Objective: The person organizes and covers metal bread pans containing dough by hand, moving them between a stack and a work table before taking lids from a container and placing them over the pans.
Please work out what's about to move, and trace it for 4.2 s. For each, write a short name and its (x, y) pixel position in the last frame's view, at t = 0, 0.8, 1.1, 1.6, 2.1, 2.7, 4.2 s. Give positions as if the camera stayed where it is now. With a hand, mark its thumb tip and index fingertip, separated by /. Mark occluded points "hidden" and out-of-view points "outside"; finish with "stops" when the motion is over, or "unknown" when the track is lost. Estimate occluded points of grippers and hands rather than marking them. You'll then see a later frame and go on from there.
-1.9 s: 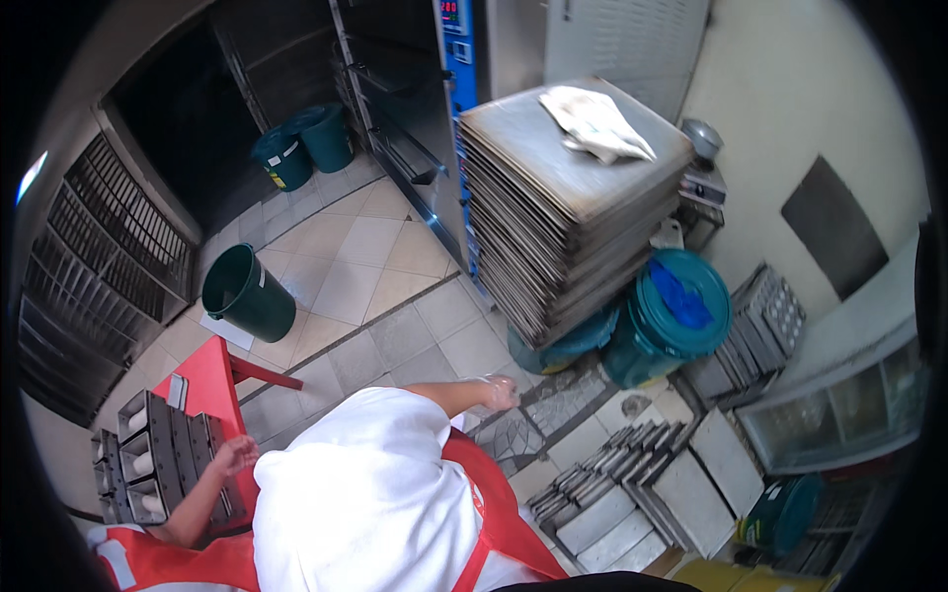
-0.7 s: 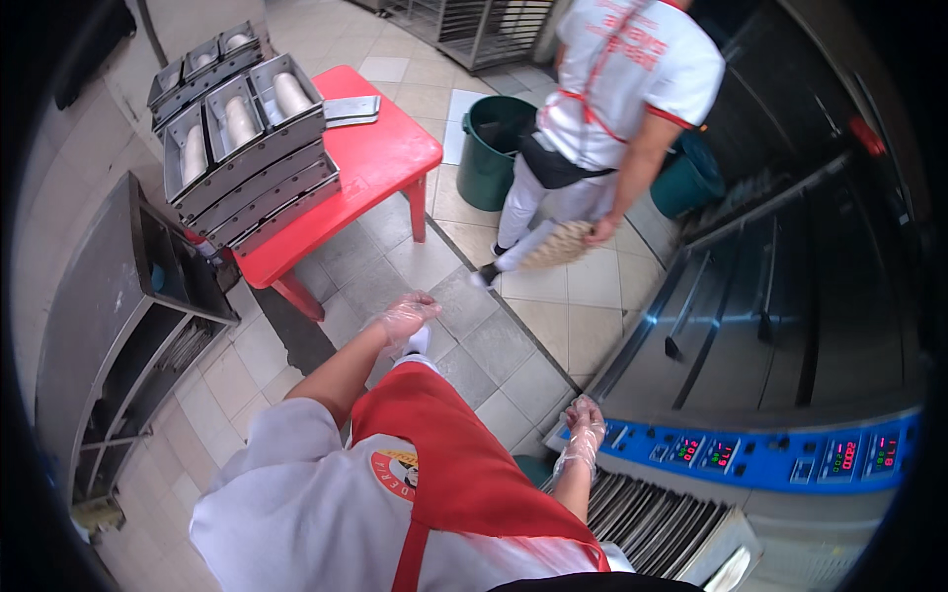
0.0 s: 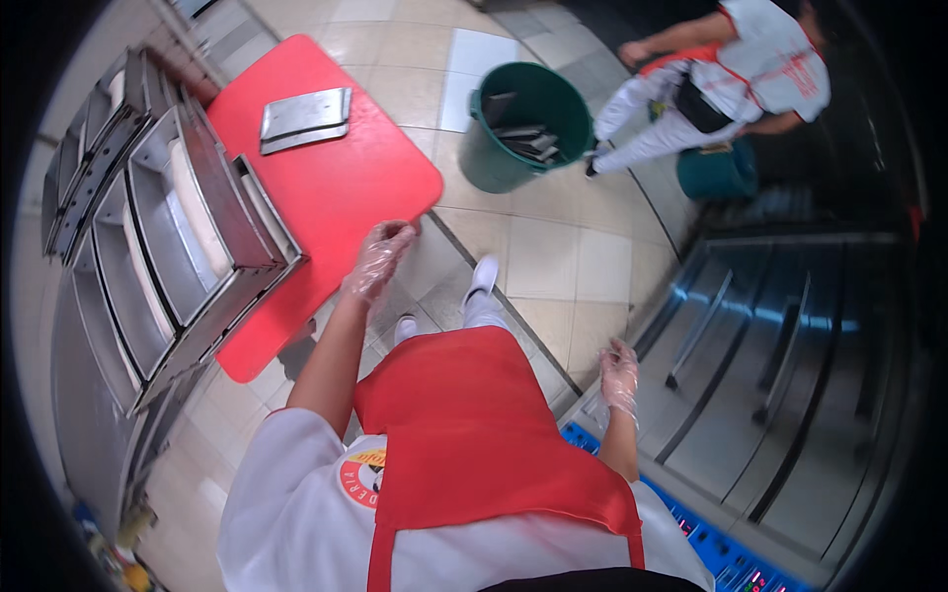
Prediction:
plain metal pan lid: (305, 114) (295, 126) (301, 137) (302, 118) (520, 157) (550, 124) (158, 30)
three-section bread pan with dough: (86, 141) (86, 141) (86, 141) (86, 141) (86, 141) (86, 141) (147, 86)
left hand: (411, 231)/(407, 227) (303, 102)/(264, 144) (306, 116)/(266, 152) (319, 109)/(314, 121) (476, 147)/(499, 153) (272, 363)/(234, 325) (87, 139)/(83, 152)
right hand: (602, 352)/(613, 342) (604, 191)/(608, 187) (612, 207)/(617, 205) (595, 229)/(602, 226) (519, 199)/(522, 165) (588, 144)/(586, 146) outside/(207, 7)

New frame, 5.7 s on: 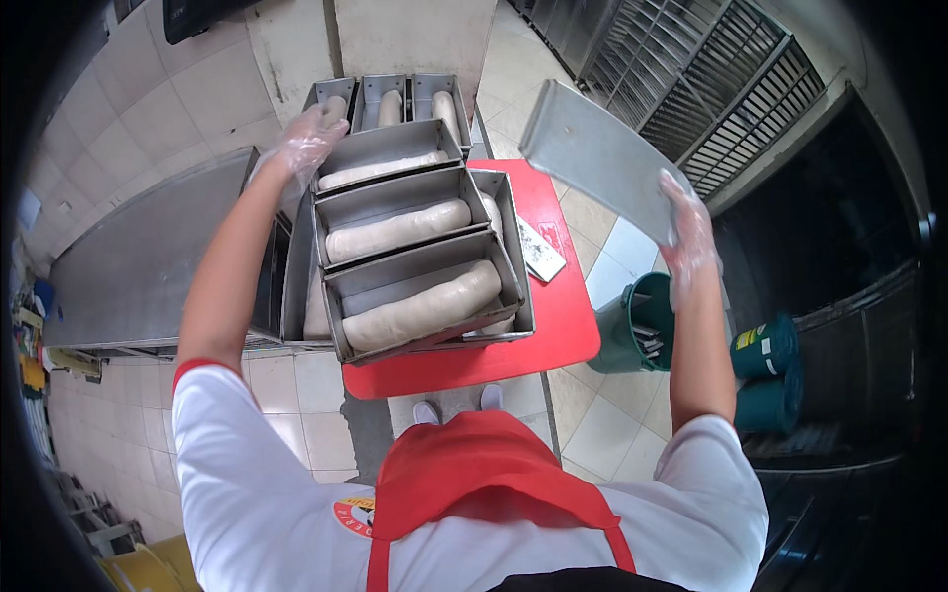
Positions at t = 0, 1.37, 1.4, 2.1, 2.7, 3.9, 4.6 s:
plain metal pan lid: (604, 160) (391, 150) stops
stained metal pan lid: (539, 250) (539, 250) (541, 233) (539, 190) (475, 200) (410, 208) (410, 208)
plain metal pan lid: (504, 243) (504, 243) (504, 243) (504, 243) (504, 243) (547, 232) (509, 246)
three-section bread pan with dough: (406, 237) (353, 254) (353, 250) (392, 237) (402, 224) stops
left hand: (346, 125)/(328, 112) (290, 160)/(273, 175) (292, 153)/(275, 168) (309, 187)/(288, 216) (307, 221)/(310, 230) (293, 268)/(286, 288) (324, 298)/(326, 284)
right hand: (662, 175)/(655, 170) (537, 201)/(553, 183) (533, 223)/(554, 201) (568, 235)/(553, 176) (521, 142)/(517, 128) (582, 289)/(572, 229) (585, 179)/(567, 156)

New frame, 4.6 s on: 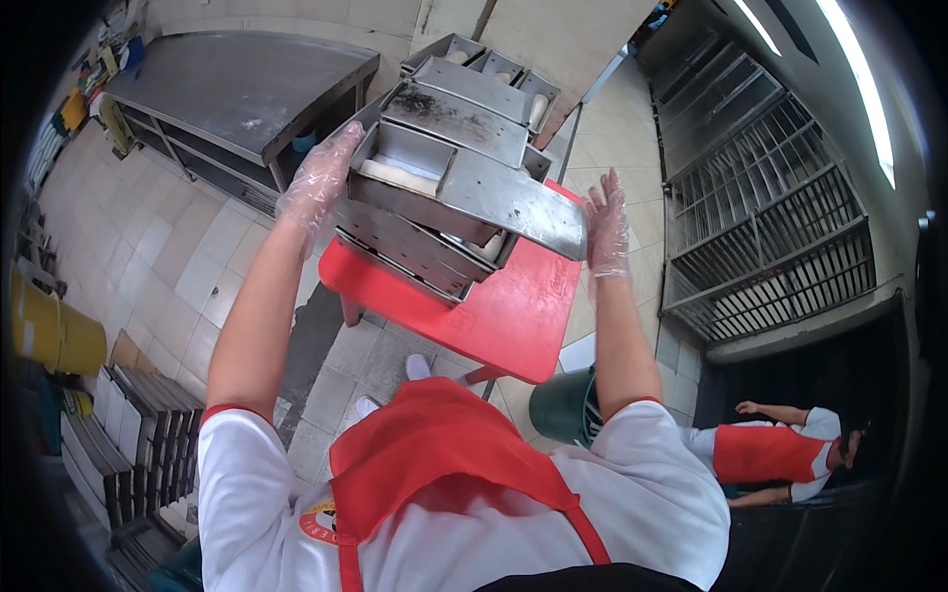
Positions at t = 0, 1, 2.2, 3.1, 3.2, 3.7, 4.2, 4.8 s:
plain metal pan lid: (472, 89) (469, 94) (452, 4) (382, 4) (286, 36) (78, 296) (95, 397) (88, 389)
stained metal pan lid: (456, 123) (451, 141) (411, 49) (332, 73) (255, 110) (87, 342) (108, 419) (101, 412)
plain metal pan lid: (514, 203) (419, 186) (342, 108) (261, 164) (205, 204) (102, 391) (125, 442) (116, 435)
three-section bread pan with dough: (449, 141) (445, 155) (387, 69) (312, 94) (240, 134) (88, 349) (109, 419) (104, 412)
left hand: (358, 126)/(364, 136) (374, 194)/(376, 214) (314, 142)/(302, 150) (251, 207)/(253, 201) (206, 243)/(211, 238) (118, 387)/(123, 392) (147, 438)/(153, 447) (170, 425)/(181, 432)
right hand: (603, 183)/(601, 170) (493, 65)/(500, 59) outside/(521, 1) outside outside (74, 291)/(73, 267) (96, 392)/(89, 382) (92, 375)/(83, 368)

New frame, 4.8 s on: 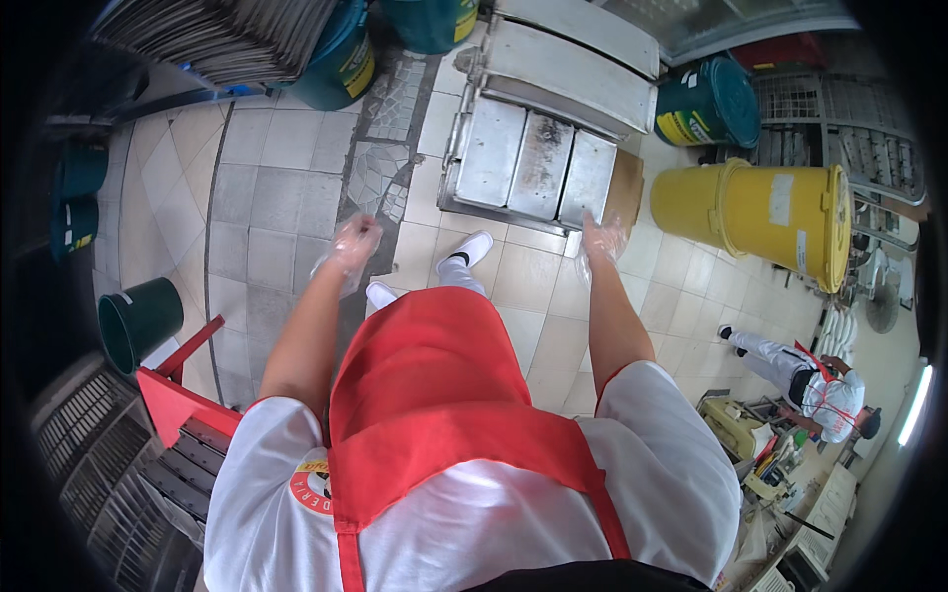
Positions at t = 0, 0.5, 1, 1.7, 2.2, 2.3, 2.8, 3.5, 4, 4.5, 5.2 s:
green plastic bucket: (139, 321) (139, 321) (139, 321) (139, 321) (139, 321) (144, 332) (118, 331) (73, 326) hidden hidden hidden
left hand: (379, 230)/(372, 223) (275, 375)/(280, 373) (246, 391)/(252, 394) (150, 366)/(156, 362) (129, 339)/(142, 337) (133, 334)/(141, 329) (102, 348)/(110, 351) (58, 351)/(60, 352) unknown
right hand: (586, 213)/(615, 211) (499, 286)/(510, 286) (297, 118)/(305, 122) (131, 240)/(133, 231) (102, 222)/(106, 215) (89, 231)/(94, 224) (67, 203)/(70, 196) (70, 211)/(72, 212) (48, 196)/(52, 195) unknown

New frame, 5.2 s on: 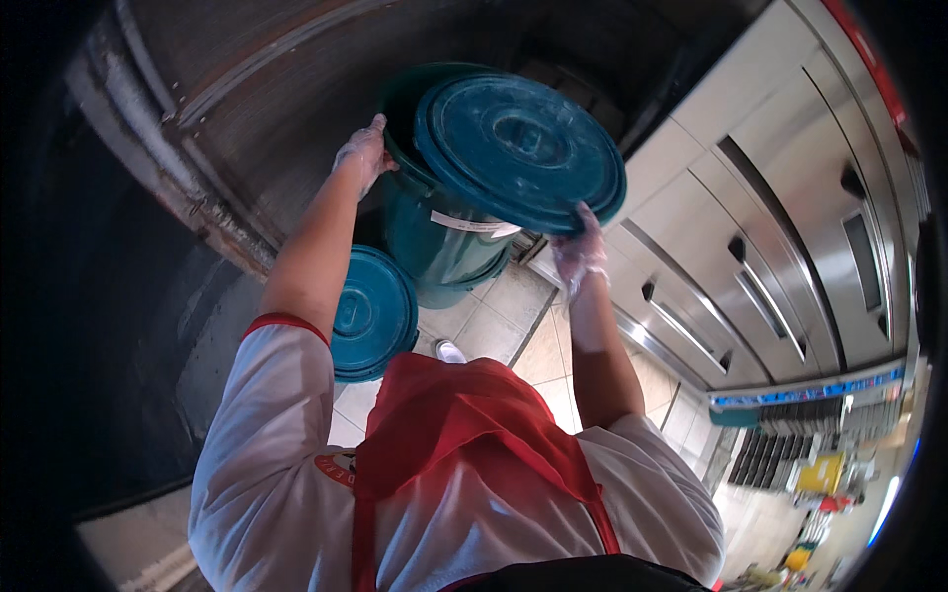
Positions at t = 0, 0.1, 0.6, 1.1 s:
green plastic bucket: (444, 207) (454, 205) (461, 225) (457, 222)
round teal bucket lid: (521, 149) (504, 130) (475, 144) (484, 149)
left hand: (384, 117)/(398, 137) (373, 119)/(385, 137) (421, 146)/(388, 142) (410, 133)/(387, 138)
right hand: (585, 208)/(580, 208) (549, 184)/(552, 195) (563, 169)/(566, 171) (554, 198)/(575, 192)

